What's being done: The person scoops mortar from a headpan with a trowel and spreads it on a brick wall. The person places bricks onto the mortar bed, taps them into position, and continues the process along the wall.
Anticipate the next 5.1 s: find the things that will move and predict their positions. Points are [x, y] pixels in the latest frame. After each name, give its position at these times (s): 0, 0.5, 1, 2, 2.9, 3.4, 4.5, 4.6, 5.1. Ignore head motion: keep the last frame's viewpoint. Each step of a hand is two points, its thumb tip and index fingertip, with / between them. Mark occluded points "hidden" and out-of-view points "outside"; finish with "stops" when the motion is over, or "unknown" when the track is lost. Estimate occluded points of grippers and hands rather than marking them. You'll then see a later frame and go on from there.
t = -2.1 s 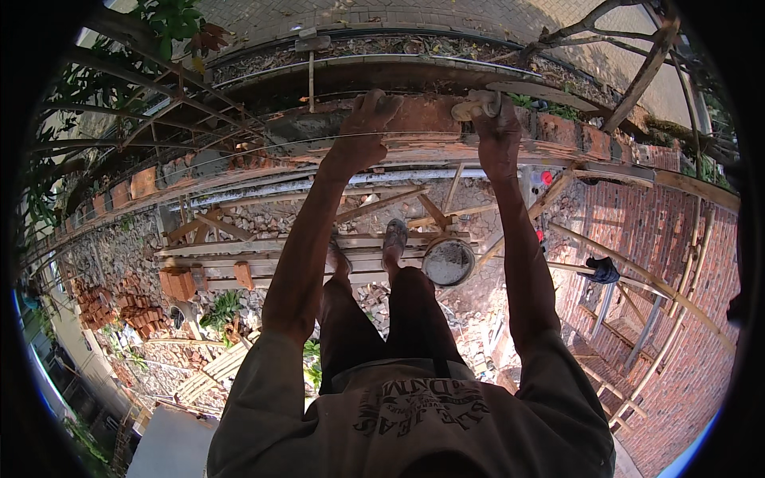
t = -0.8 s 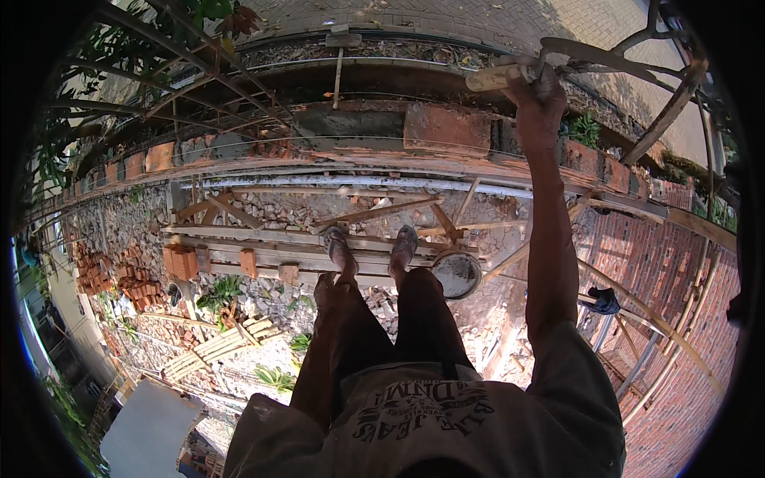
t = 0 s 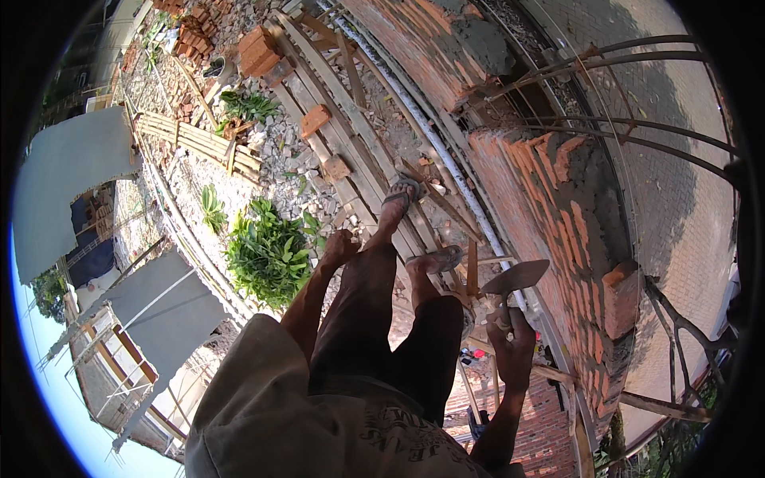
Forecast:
steel trowel with wooden handle: [509, 284] [469, 262] [467, 262] [461, 235] [459, 236] [517, 275] [491, 316] [525, 333] [574, 370]
orange clay brick: [314, 121] [314, 121] [314, 121] [348, 143] [383, 295] [392, 285] [419, 322] [423, 328] [438, 336]
left hand: [359, 244]/[349, 244] [327, 183]/[317, 182] [330, 153]/[317, 156] [335, 155]/[329, 143] [369, 285]/[400, 253] [366, 264]/[403, 253] [399, 281]/[429, 275] [399, 286]/[430, 280] [417, 307]/[444, 288]
right hand: [490, 327]/[497, 319] [469, 288]/[477, 283] [467, 283]/[472, 276] [449, 264]/[459, 262] [450, 293]/[453, 277] [465, 333]/[495, 316] [448, 370]/[469, 361] [472, 373]/[496, 366] [497, 395]/[516, 393]

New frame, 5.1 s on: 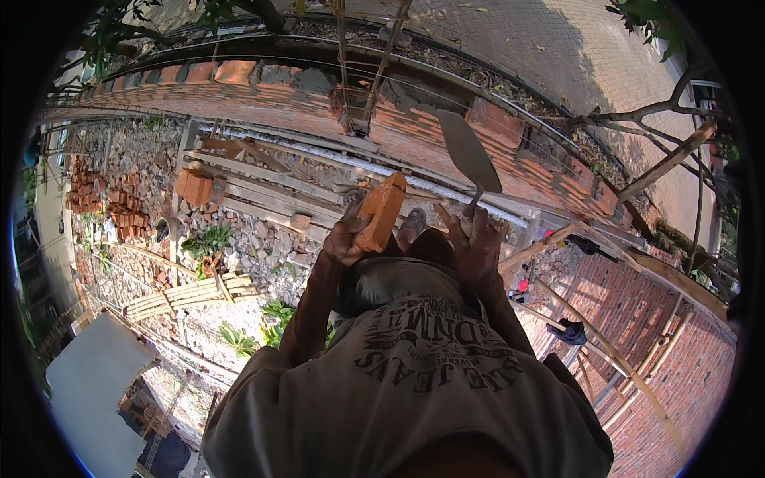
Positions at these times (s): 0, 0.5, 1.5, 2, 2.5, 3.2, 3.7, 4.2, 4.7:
steel trowel with wooden handle: [477, 170] [432, 194] [476, 182] [452, 209] [462, 203] [467, 207] [483, 218] [483, 263] [482, 265]
orange clay brick: [380, 213] [386, 215] [394, 216] [412, 206] [442, 214] [431, 239] [427, 200] [417, 90] [411, 84]
left hand: [368, 216]/[381, 203] [383, 217]/[388, 197] [385, 218]/[390, 198] [388, 200]/[410, 185] [414, 217]/[429, 188] [421, 241]/[421, 219] [425, 213]/[436, 185] [420, 106]/[431, 78] [419, 94]/[425, 69]
right hand: [451, 222]/[464, 214] [444, 241]/[450, 221] [457, 232]/[468, 224] [448, 251]/[455, 231] [480, 227]/[445, 226] [458, 242]/[454, 236] [465, 246]/[467, 247] [471, 281]/[468, 289] [470, 286]/[471, 290]

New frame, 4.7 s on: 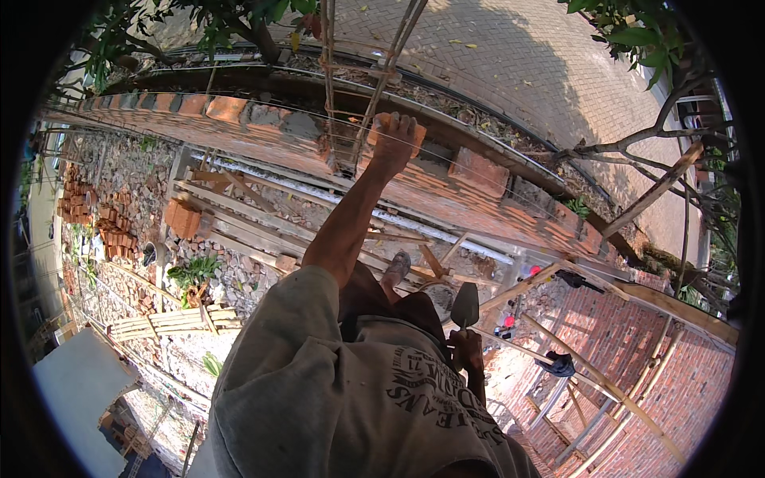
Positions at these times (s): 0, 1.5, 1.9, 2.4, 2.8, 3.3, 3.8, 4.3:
steel trowel with wooden handle: [465, 312] [462, 137] [515, 105] [479, 91] [415, 231] [463, 269] [442, 265] [437, 257]
dusty half brick: [286, 263] [286, 263] [286, 263] [286, 263] [286, 263] [284, 261] [301, 267] [308, 246]
left hand: [405, 143]/[412, 116] [377, 137]/[369, 141] [368, 163]/[364, 171] [308, 317]/[309, 329] [304, 298]/[306, 311] [290, 256]/[280, 270] [301, 268]/[304, 267] [312, 255]/[315, 242]
right hand: [453, 332]/[454, 336] [467, 184]/[467, 166] [470, 126]/[473, 116] [444, 112]/[446, 100] [410, 249]/[413, 240] [467, 290]/[471, 287] [447, 285]/[454, 285] [441, 282]/[447, 277]

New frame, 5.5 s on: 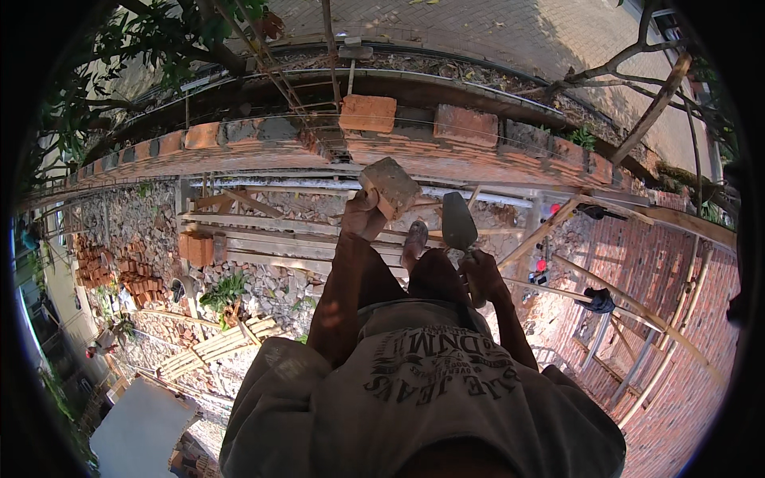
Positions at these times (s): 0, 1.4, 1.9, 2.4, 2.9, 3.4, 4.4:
steel trowel with wooden handle: [460, 233] [396, 171] [500, 169] [425, 218] [382, 229] [389, 210] [453, 148]
dusty half brick: [390, 188] [346, 238] [352, 241] [358, 240] [358, 244] stops
left hand: [368, 190]/[386, 170] [339, 243]/[345, 235] [349, 246]/[350, 238] [351, 248]/[339, 239] [363, 255]/[342, 240] [361, 257]/[348, 240] [366, 262]/[347, 246]
right hand: [460, 260]/[462, 263] [412, 265]/[422, 228] [426, 265]/[442, 244] [415, 266]/[424, 253] [411, 263]/[412, 248] [412, 261]/[421, 246] [430, 258]/[441, 241]

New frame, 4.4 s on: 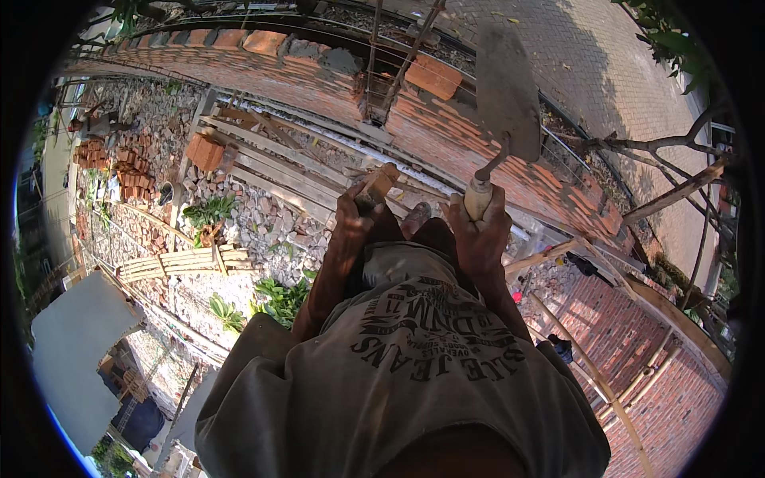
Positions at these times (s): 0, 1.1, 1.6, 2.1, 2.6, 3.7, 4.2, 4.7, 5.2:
steel trowel with wooden handle: [508, 125] [405, 170] [413, 181] [454, 167] [423, 174] [467, 185] [493, 230] [512, 252] [636, 153]
dusty half brick: [378, 186] [373, 182] [370, 185] [364, 177] [378, 177] [374, 190] [457, 119] [464, 99] [469, 97]
left hand: [377, 208]/[365, 186] [375, 201]/[369, 182] [367, 191]/[367, 175] [361, 185]/[365, 179] [372, 190]/[377, 187] [364, 195]/[365, 184] [448, 120]/[448, 124] [459, 107]/[456, 108] [463, 103]/[462, 106]
right hand: [452, 212]/[467, 201] [417, 220]/[431, 205] [415, 231]/[434, 217] [452, 226]/[460, 215] [434, 228]/[446, 211] [461, 237]/[471, 216] [473, 267]/[481, 268] [490, 291]/[492, 290] [584, 163]/[586, 153]

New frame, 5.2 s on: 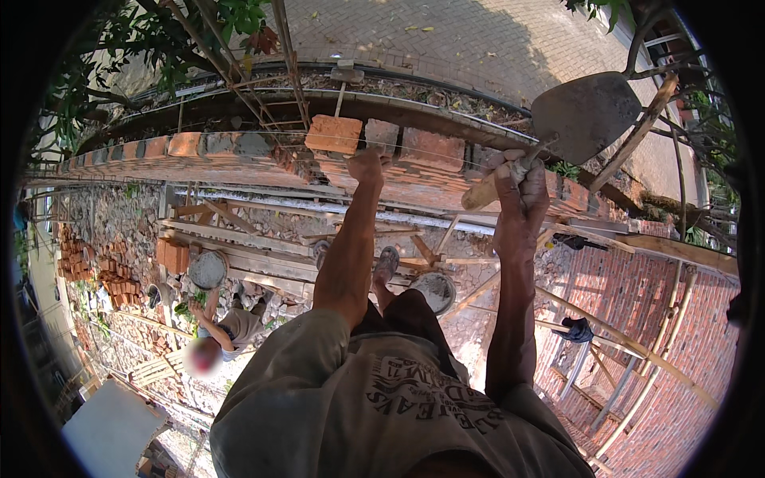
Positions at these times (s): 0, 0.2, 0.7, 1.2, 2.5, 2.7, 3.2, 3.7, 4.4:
steel trowel with wooden handle: [564, 131] [493, 71] [408, 91] [495, 98] [488, 105] [450, 103] [423, 284] [427, 228] [400, 328]
left hand: [380, 144]/[380, 147] [380, 146]/[380, 149] [383, 149]/[383, 150] [362, 165]/[349, 155] [317, 154]/[328, 128] [316, 153]/[325, 131] [323, 147]/[322, 120] [347, 121]/[345, 102] [398, 124]/[396, 106]
right hand: [504, 171]/[504, 158] [451, 109]/[453, 93] [390, 116]/[387, 104] [452, 133]/[450, 122] [456, 144]/[450, 132] [441, 163]/[439, 153] [420, 306]/[425, 304] [398, 253]/[413, 251] [390, 345]/[390, 346]

